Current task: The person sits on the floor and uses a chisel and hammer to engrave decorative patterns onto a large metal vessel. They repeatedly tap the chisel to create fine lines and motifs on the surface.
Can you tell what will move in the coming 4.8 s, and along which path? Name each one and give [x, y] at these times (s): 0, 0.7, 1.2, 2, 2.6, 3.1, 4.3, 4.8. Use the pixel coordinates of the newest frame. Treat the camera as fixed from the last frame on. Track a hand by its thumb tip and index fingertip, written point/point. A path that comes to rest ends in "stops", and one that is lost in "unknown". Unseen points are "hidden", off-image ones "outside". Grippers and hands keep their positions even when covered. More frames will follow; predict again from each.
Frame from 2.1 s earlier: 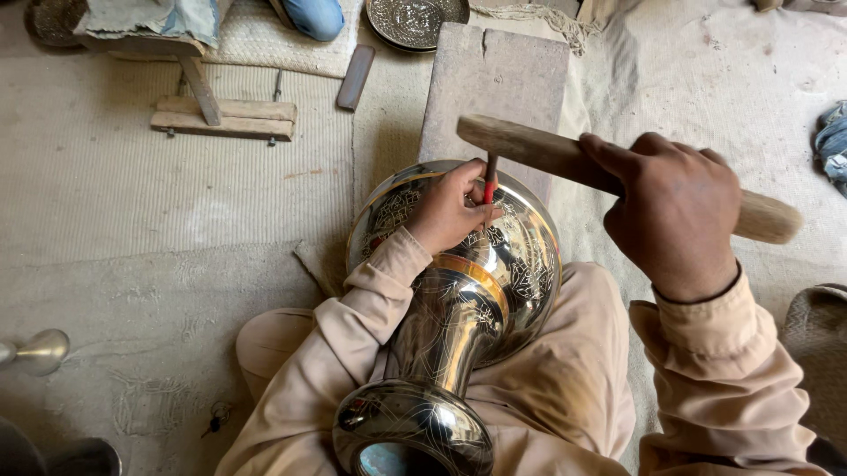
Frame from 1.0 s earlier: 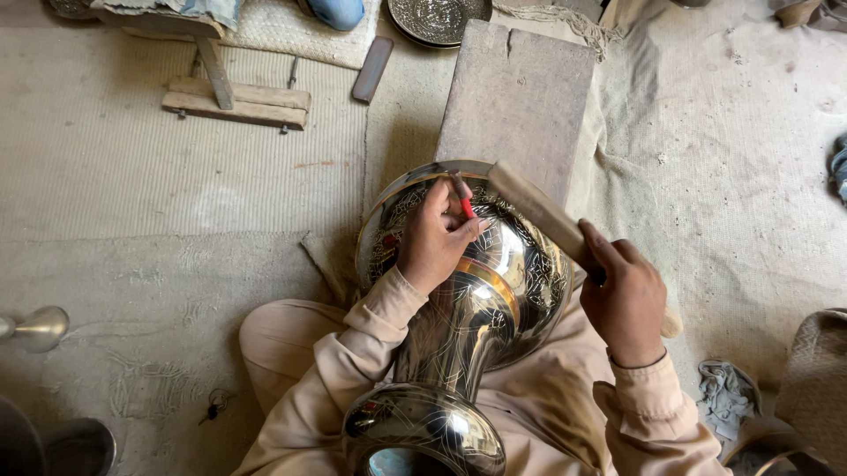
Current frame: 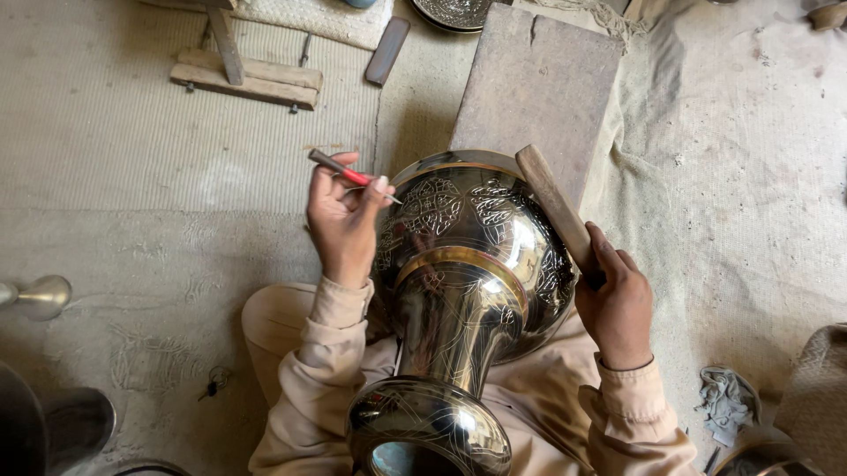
small chisel with red grip: [352, 176] [391, 192] [480, 198] [482, 192] [508, 192] [547, 213] [495, 189] [491, 192]
wooden mallet stick: [572, 235] [574, 238] [593, 230] [631, 153] [660, 188] [621, 270] [646, 155] [656, 178]
left hand: [380, 180]/[357, 158] [417, 210]/[396, 182] [501, 218]/[483, 193] [504, 207]/[485, 191] [521, 221]/[514, 194] [527, 240]/[568, 206] [511, 212]/[501, 192] [510, 212]/[495, 192]
right hand: [588, 267]/[592, 223] [585, 284]/[597, 231] [610, 248]/[596, 206] [614, 141]/[564, 115] [679, 179]/[642, 152] [619, 304]/[650, 255] [666, 153]/[630, 120] [650, 158]/[610, 139]

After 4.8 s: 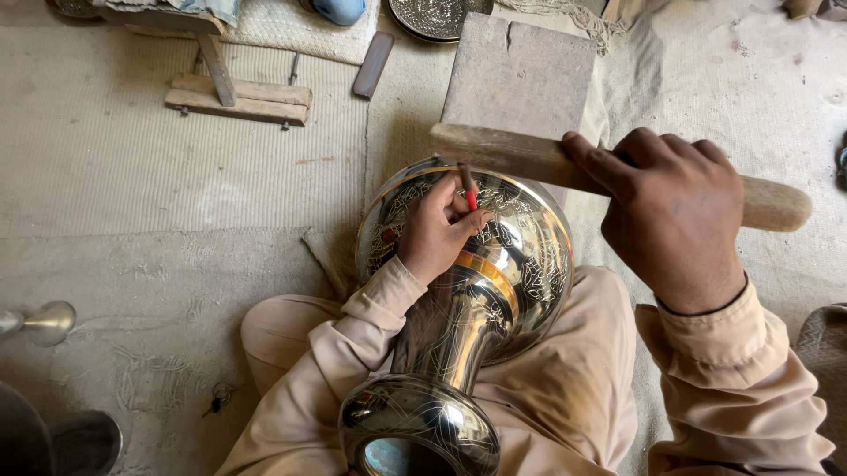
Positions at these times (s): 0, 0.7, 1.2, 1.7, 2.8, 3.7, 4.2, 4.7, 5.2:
small chisel with red grip: [470, 194] [534, 238] [475, 191] [481, 188] [440, 186] [463, 181] [444, 196] [441, 206] [431, 203]
wooden mallet stick: [622, 172] [642, 288] [612, 242] [618, 168] [614, 199] [583, 124] [529, 123] [560, 156] [586, 170]
left hand: [490, 213]/[474, 194] [515, 257]/[550, 246] [487, 213]/[478, 184] [493, 212]/[485, 191] [462, 199]/[442, 182] [481, 203]/[470, 185] [469, 204]/[449, 196] [462, 212]/[444, 202] [459, 206]/[437, 199]
right hand: [615, 153]/[576, 137] [620, 313]/[651, 286] [616, 256]/[632, 222] [620, 145]/[592, 124] [622, 200]/[574, 169] [596, 125]/[554, 108] [552, 126]/[498, 88] [513, 155]/[478, 126] [548, 169]/[529, 144]

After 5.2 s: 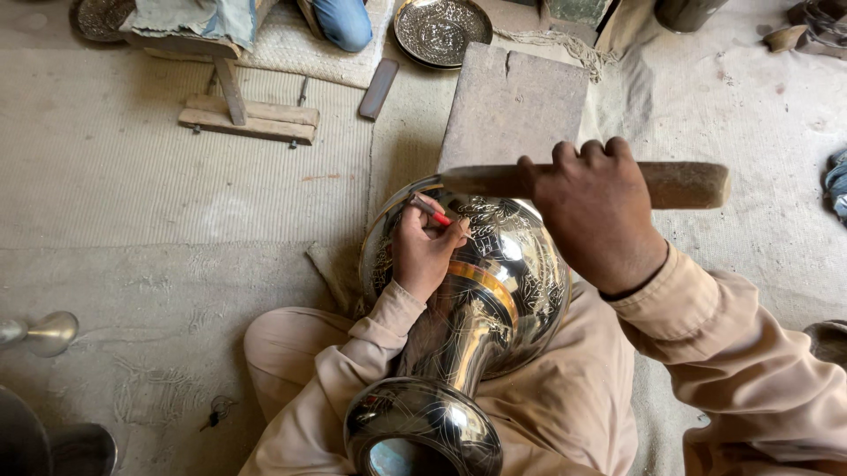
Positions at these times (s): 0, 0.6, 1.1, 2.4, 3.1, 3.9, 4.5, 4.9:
small chisel with red grip: [437, 216] [441, 229] [443, 223] [546, 237] [546, 265] [531, 216] [484, 208] [497, 207]
wooden mallet stick: [585, 182] [544, 189] [542, 175] [581, 313] [593, 314] [613, 304] [607, 196] [631, 177]
left hand: [464, 219]/[443, 212] [462, 230]/[456, 223] [471, 225]/[461, 232] [524, 257]/[570, 221] [518, 271]/[554, 263] [525, 239]/[551, 196] [504, 227]/[488, 202] [514, 226]/[502, 206]
right hand: [548, 182]/[530, 159] [502, 201]/[462, 172] [499, 186]/[468, 153] [570, 355]/[598, 310] [580, 345]/[622, 316] [587, 333]/[632, 300] [631, 229]/[614, 182] [644, 182]/[608, 150]

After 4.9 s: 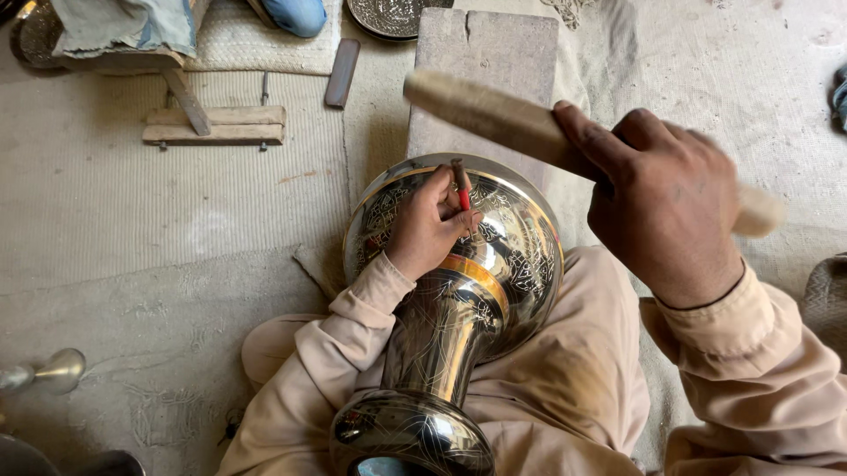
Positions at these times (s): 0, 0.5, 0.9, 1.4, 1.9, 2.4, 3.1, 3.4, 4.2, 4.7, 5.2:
small chisel with red grip: [463, 193] [517, 211] [526, 229] [496, 192] [459, 194] [511, 204] [521, 215] [484, 195] [447, 201] [440, 234] [444, 228]
wooden mallet stick: [592, 148] [629, 240] [617, 269] [631, 177] [591, 190] [611, 240] [655, 250] [594, 248] [559, 163] [580, 219] [606, 230]
left hand: [483, 211]/[468, 191] [505, 241]/[535, 212] [505, 250]/[544, 229] [489, 221]/[503, 183] [479, 212]/[465, 186] [497, 234]/[531, 203] [499, 237]/[534, 210] [493, 217]/[494, 183] [476, 213]/[452, 204] [461, 234]/[455, 217] [468, 232]/[462, 221]
right hand: [605, 152]/[563, 121] [627, 275]/[634, 222] [606, 307]/[637, 266] [643, 218]/[644, 162] [599, 185]/[567, 157] [596, 285]/[619, 239] [607, 284]/[635, 263] [591, 292]/[608, 245] [554, 164]/[507, 136] [532, 227]/[483, 185] [550, 224]/[516, 188]

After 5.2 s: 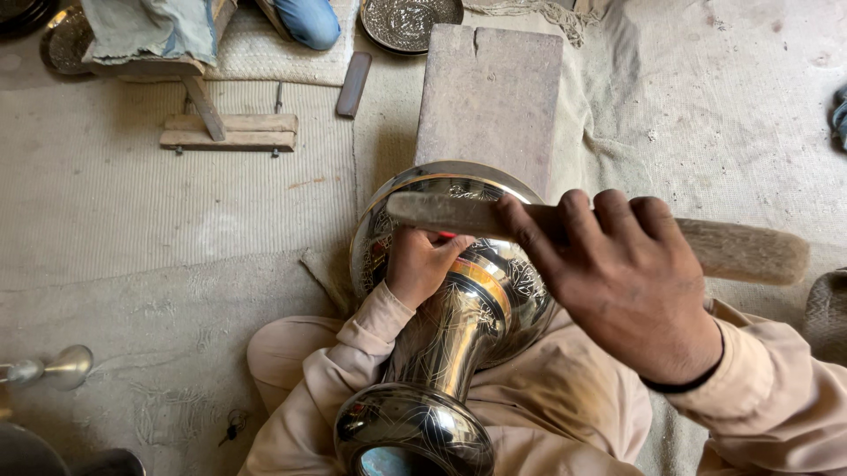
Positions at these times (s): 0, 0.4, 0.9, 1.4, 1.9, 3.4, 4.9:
small chisel with red grip: [447, 234] [444, 210] [449, 215] [451, 215] [472, 197] [278, 267] [284, 271]
wooden mallet stick: [598, 231] [614, 199] [585, 179] [572, 180] [614, 155] [620, 293] hidden
left hand: [470, 238]/[465, 228] [468, 222]/[446, 203] [471, 219]/[449, 212] [473, 223]/[453, 215] [491, 219]/[476, 203] [294, 262]/[286, 258] [293, 272]/[304, 265]
right hand: [547, 226]/[514, 192] [607, 200]/[558, 163] [551, 179]/[513, 148] [524, 188]/[491, 154] [620, 150]/[567, 120] [608, 324]/[632, 316] [582, 263]/[576, 251]

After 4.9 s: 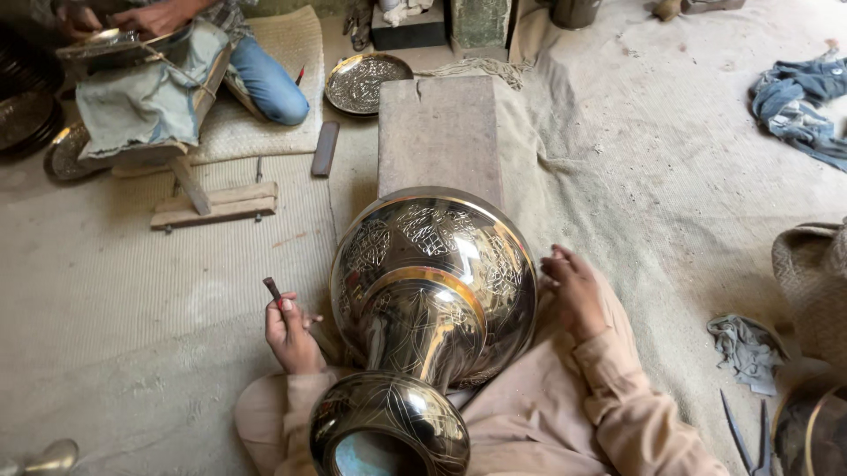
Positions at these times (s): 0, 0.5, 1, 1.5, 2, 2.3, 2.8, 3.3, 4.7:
large engraved metal vase: [423, 317] [422, 309] [390, 335] [403, 353] [413, 354] [416, 357] [416, 363] [430, 329] [445, 310]
small chisel with red grip: [278, 299] [339, 379] [332, 388] [327, 395] [323, 401] [321, 406] [326, 404] hidden [315, 225]
left hand: [286, 298]/[296, 292] [346, 379]/[355, 393] outside [312, 462]/[333, 445] [328, 408]/[341, 411] [327, 413]/[340, 413] [326, 413]/[339, 397] [357, 365]/[368, 350] [331, 232]/[332, 214]
right hand: [555, 257]/[548, 249] [534, 255]/[528, 262] [528, 285]/[510, 297] [538, 298]/[520, 293] [554, 288]/[535, 280] [552, 292]/[532, 286] [555, 296]/[543, 325] [548, 217]/[554, 259] [595, 281]/[595, 267]

